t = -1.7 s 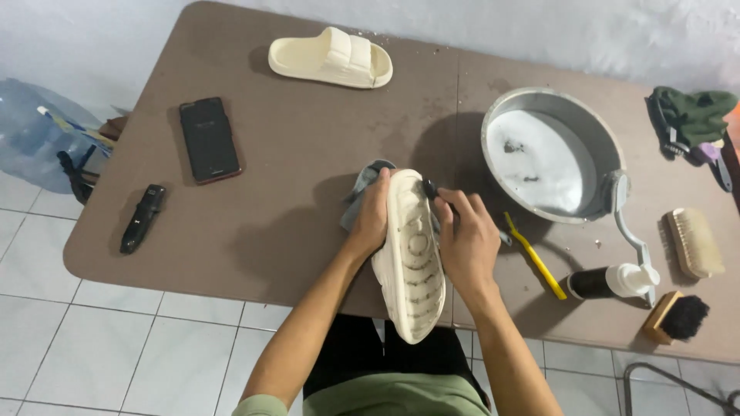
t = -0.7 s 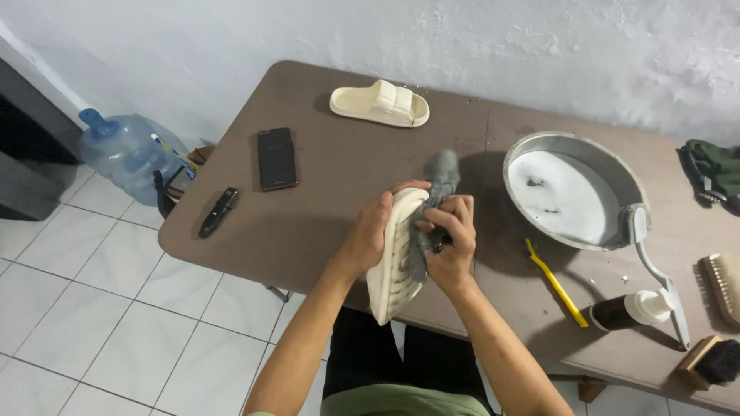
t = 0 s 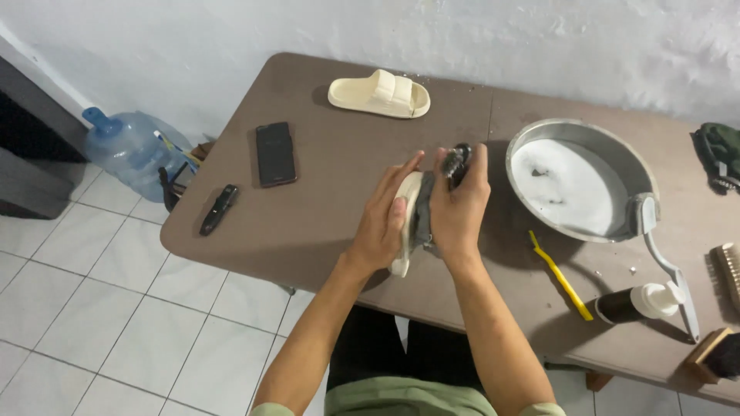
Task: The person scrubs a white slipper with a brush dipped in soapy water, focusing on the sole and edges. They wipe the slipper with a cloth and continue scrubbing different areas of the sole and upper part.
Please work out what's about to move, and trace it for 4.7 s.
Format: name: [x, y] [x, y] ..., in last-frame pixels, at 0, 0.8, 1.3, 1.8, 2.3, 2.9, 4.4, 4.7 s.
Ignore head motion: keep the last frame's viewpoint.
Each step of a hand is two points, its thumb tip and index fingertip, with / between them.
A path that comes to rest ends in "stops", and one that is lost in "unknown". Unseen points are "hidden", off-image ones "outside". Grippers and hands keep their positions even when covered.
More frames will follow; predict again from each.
cream slide slipper: [406, 223] [416, 232] [408, 222] [410, 236] [417, 253] [419, 253] [436, 227] [440, 228]
small black scrubbing brush: [458, 165] [459, 158] [569, 176] [566, 169] [464, 198] [450, 203] [488, 209] [492, 210]
gray cloth: [425, 210] [437, 188] [466, 226] stops
left hand: [398, 197]/[420, 152] [394, 199]/[430, 169] [402, 194]/[423, 155] [410, 167]/[433, 168] [422, 186]/[437, 200] [416, 187]/[428, 191] [414, 184]/[428, 171] [418, 189]/[430, 176]
right hand: [446, 151]/[452, 159] [458, 130]/[466, 112] [572, 184]/[571, 176] [561, 170]/[562, 156] [446, 213]/[440, 210] [431, 218]/[428, 219] [461, 212]/[468, 208] [463, 215]/[472, 214]

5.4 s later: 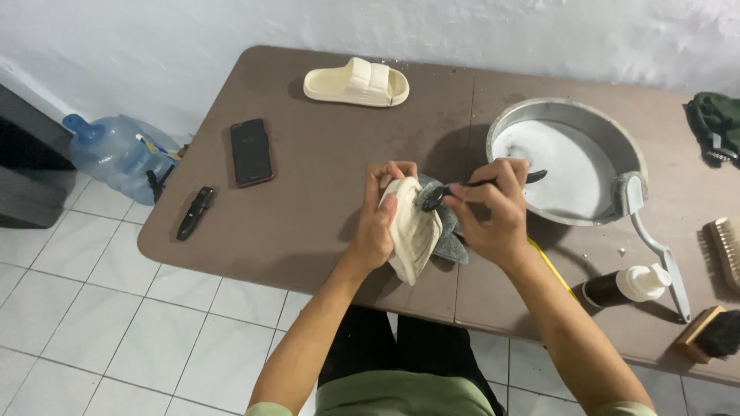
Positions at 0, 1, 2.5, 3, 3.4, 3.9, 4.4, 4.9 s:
cream slide slipper: [412, 229] [404, 228] [374, 221] [368, 236] [353, 203] [363, 204] [379, 226] [379, 209]
small black scrubbing brush: [476, 186] [463, 203] [468, 189] [421, 209] [380, 243] [388, 254] [412, 202] [399, 238]
gray cloth: [446, 222] [446, 222] [446, 222] [386, 187] [369, 205] [378, 217] [400, 171] [404, 186]
left hand: [390, 195]/[401, 179] [373, 190]/[386, 175] [332, 177]/[353, 161] [344, 189]/[367, 168] [327, 170]/[352, 161] [333, 173]/[359, 165] [344, 169]/[368, 161] [389, 190]/[372, 162]
right hand: [444, 195]/[454, 193] [435, 213]/[438, 219] [454, 208]/[470, 178] [403, 196]/[413, 187] [363, 219]/[379, 233] [378, 235]/[380, 211] [402, 175]/[405, 187] [387, 197]/[394, 213]

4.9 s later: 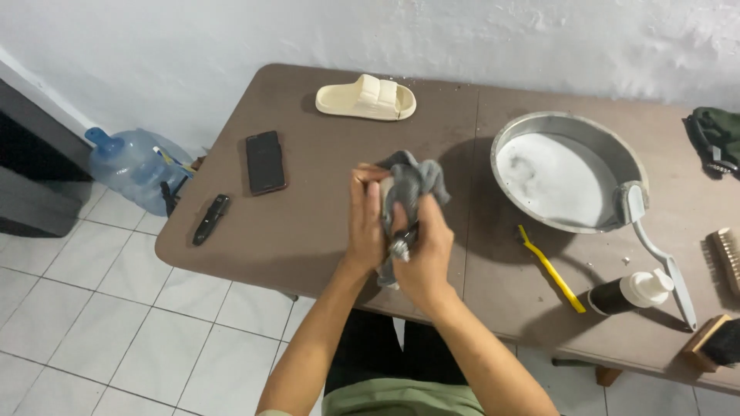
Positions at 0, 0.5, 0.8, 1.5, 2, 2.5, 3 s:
cream slide slipper: [388, 214] [373, 205] [389, 237] [372, 206] [395, 225] [396, 228] [393, 233]
small black scrubbing brush: [407, 240] [385, 277] [424, 173] [538, 195] [580, 195] [499, 177] [420, 196]
gray cloth: [413, 191] [398, 224] [403, 185] [455, 228] stops
left hand: [398, 196]/[383, 168] [342, 183]/[363, 177] [355, 204]/[382, 195] [338, 185]/[360, 175] [373, 182]/[401, 194] [385, 185]/[397, 205] [383, 189]/[398, 191]
right hand: [397, 201]/[403, 217] [381, 255]/[394, 267] [411, 166]/[420, 182] [527, 204]/[535, 185] [591, 207]/[576, 210] [466, 191]/[463, 180] [408, 209]/[404, 208]

